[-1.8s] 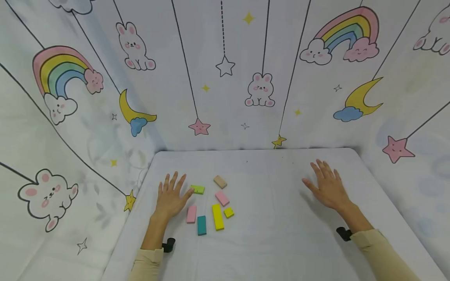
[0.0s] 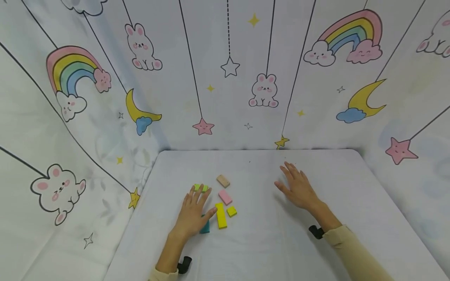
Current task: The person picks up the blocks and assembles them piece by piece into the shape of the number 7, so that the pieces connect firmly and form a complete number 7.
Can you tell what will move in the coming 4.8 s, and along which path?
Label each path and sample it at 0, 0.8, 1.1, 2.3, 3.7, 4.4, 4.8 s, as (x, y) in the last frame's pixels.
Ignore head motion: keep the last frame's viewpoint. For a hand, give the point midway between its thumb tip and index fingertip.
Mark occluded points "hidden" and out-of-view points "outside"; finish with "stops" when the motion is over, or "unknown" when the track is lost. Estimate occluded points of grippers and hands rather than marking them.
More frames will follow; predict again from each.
pink rectangular block: (225, 197) (225, 197) (225, 197) (225, 197) (226, 196) (233, 194) (237, 194)

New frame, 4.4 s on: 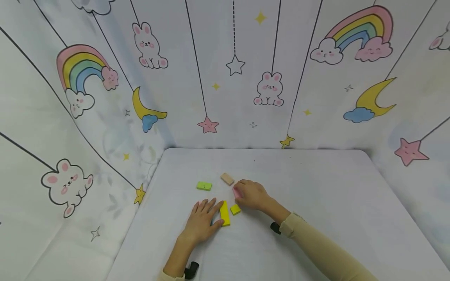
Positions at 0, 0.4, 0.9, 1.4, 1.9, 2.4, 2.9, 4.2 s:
pink rectangular block: (236, 193) (240, 192) (245, 192) (249, 193) (255, 194) (259, 195) (262, 197) (265, 204)
right hand: (236, 195) (240, 194) (244, 194) (249, 195) (255, 196) (258, 198) (261, 201) (265, 206)

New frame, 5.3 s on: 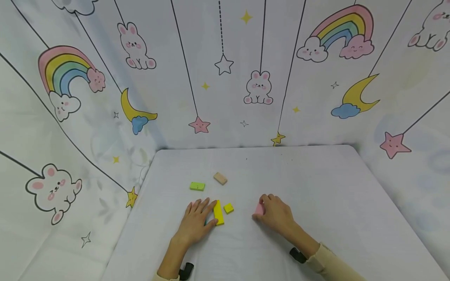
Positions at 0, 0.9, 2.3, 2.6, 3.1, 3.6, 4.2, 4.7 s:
pink rectangular block: (259, 209) (259, 216) (256, 221) stops
right hand: (259, 212) (257, 219) (251, 204) (245, 195) (240, 192) (233, 187) (226, 182) (220, 178)

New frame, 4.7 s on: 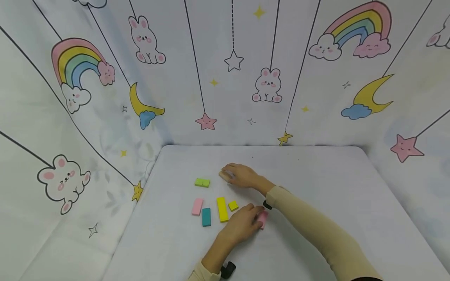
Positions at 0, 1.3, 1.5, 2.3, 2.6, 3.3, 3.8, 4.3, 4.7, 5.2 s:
natural wood block: (225, 176) (223, 175) (225, 175) (232, 175) (235, 175) (242, 176) (246, 176) (250, 179) (252, 181) (256, 182)
right hand: (226, 176) (224, 176) (225, 176) (232, 175) (235, 175) (242, 176) (246, 177) (250, 179) (252, 181) (256, 183)

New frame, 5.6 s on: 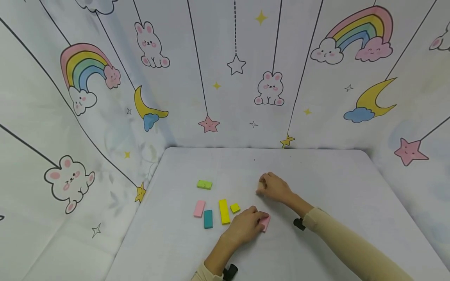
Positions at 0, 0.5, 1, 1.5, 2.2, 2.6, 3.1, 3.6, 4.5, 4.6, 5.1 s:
natural wood block: (261, 187) (264, 190) (267, 193) (269, 195) (270, 198) (270, 199) (271, 202) stops
right hand: (260, 187) (265, 191) (267, 194) (269, 196) (270, 199) (270, 200) (271, 202) (270, 204) stops

